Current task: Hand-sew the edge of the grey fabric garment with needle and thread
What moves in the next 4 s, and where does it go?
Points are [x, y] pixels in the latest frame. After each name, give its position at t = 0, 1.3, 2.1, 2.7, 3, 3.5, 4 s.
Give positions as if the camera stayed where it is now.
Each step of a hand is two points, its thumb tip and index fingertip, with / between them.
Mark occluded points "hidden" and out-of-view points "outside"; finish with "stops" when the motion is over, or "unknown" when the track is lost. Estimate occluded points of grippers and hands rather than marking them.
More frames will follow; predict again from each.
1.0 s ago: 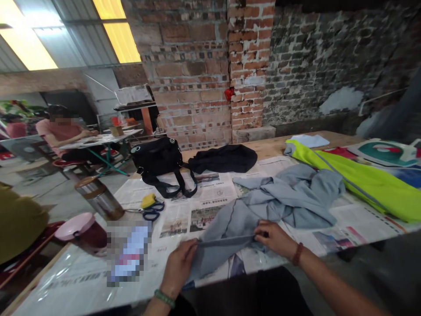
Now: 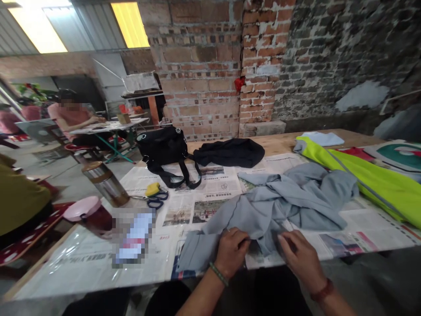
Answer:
left hand: [246, 240]/[251, 241] [245, 251]/[251, 249] [236, 255]/[244, 255] [234, 249]/[237, 253] [235, 247]/[238, 241] [238, 246]/[241, 250] [239, 251]/[242, 251]
right hand: [279, 242]/[278, 239] [253, 222]/[247, 220] [295, 229]/[287, 224] [300, 226]/[295, 215] [274, 259]/[268, 237] [247, 263]/[241, 269] [247, 258]/[238, 258]

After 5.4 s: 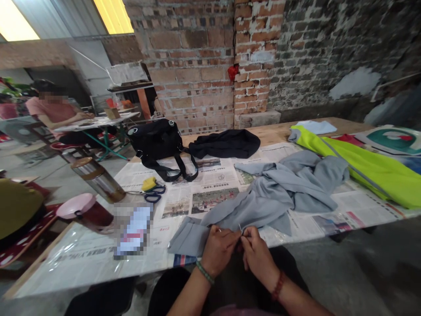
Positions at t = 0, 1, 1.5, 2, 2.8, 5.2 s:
grey fabric garment: [271, 193] [270, 192] [271, 192] [269, 204] [270, 197] [275, 205]
sewing needle with thread: [240, 229] [241, 227] [246, 210] [263, 176] [293, 134] [269, 138]
right hand: [242, 235]/[242, 238] [241, 223]/[241, 232] [247, 206]/[247, 212] [265, 175]/[265, 176] [296, 136]/[295, 133] [269, 144]/[267, 144]

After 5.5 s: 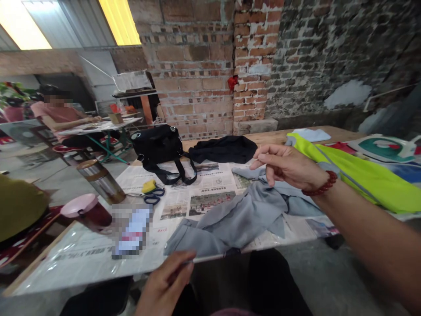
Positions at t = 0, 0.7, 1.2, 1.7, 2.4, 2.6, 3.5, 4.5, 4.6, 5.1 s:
sewing needle with thread: [257, 154] [257, 166] [262, 163] [262, 167] [259, 169] [262, 166] [265, 157] [251, 162] [246, 165] [243, 167]
left hand: [193, 269]/[198, 258] [253, 186]/[258, 181] [259, 187]/[259, 187] [253, 180]/[254, 182] [240, 182]/[238, 182] [229, 191]/[230, 187] [206, 197]/[203, 184] [241, 210]/[244, 197] [232, 201]/[232, 189] [240, 212]/[244, 208]
right hand: [259, 157]/[257, 158] [259, 166]/[255, 170] [262, 166]/[262, 172] [264, 167]/[263, 171] [260, 165]/[259, 168] [261, 164]/[260, 165] [262, 159]/[265, 160] [253, 161]/[250, 161] [248, 165]/[245, 167] [243, 168]/[242, 170]

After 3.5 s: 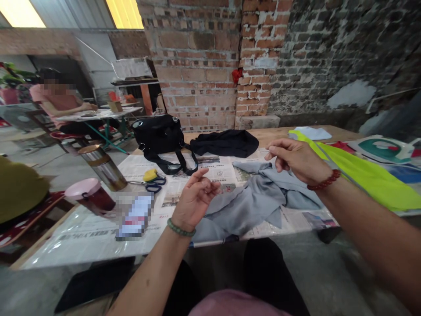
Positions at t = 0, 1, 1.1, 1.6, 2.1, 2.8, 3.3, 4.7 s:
sewing needle with thread: [268, 147] [256, 150] [250, 153] [248, 155] [250, 159] [248, 161] [253, 152] [268, 98]
left hand: [209, 183]/[207, 171] [242, 197]/[245, 187] [233, 190]/[234, 179] [243, 197]/[247, 193] [247, 177]/[250, 178] [244, 177]/[249, 177] [242, 179]/[243, 182] [236, 192]/[234, 193]
right hand: [266, 149]/[268, 151] [258, 148]/[255, 150] [253, 153]/[250, 155] [248, 155]/[246, 158] [250, 158]/[248, 160] [248, 161]/[247, 162] [252, 152]/[252, 156] [270, 102]/[269, 102]

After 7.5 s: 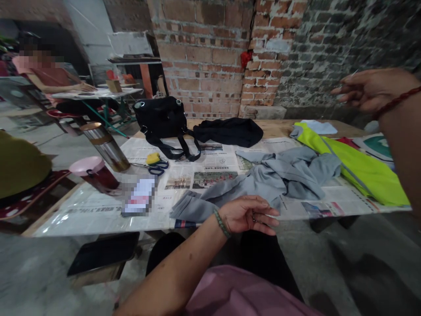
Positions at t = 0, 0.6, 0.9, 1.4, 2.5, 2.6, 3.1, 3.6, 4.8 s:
grey fabric garment: [268, 179] [268, 179] [268, 179] [274, 170] [260, 171] [260, 171] [261, 169] [262, 168] [264, 181]
sewing needle with thread: hidden [327, 124] [260, 196] [249, 171] [234, 193] [234, 193] [234, 192] [233, 187] [248, 157]
left hand: [267, 206]/[266, 206] [237, 262]/[237, 269] [224, 218]/[231, 212] [228, 189]/[231, 191] [229, 192]/[232, 192] [229, 193]/[232, 193] [229, 195]/[235, 197] [229, 196]/[234, 199] [228, 192]/[230, 192]

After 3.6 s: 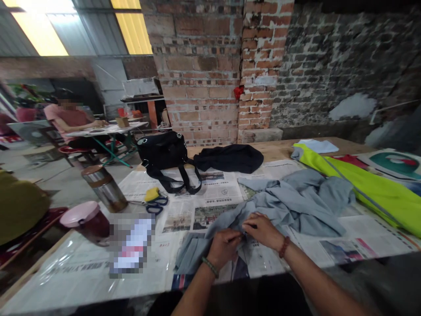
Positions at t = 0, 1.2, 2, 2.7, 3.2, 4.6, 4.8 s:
grey fabric garment: [273, 204] [277, 221] [273, 209] [277, 202] [276, 208] stops
sewing needle with thread: [242, 226] [256, 190] [264, 163] [247, 202] [246, 222] [242, 232] [239, 232]
left hand: [240, 238]/[245, 242] [237, 233]/[239, 233] [237, 233]/[239, 233] [239, 234]/[240, 233] [240, 235]/[242, 234] [238, 229]/[239, 237] [238, 230]/[240, 238]
right hand: [245, 226]/[244, 232] [255, 189]/[257, 191] [263, 164]/[264, 164] [249, 205]/[245, 206] [251, 226]/[244, 227] [249, 243]/[243, 232] [242, 240]/[237, 237]

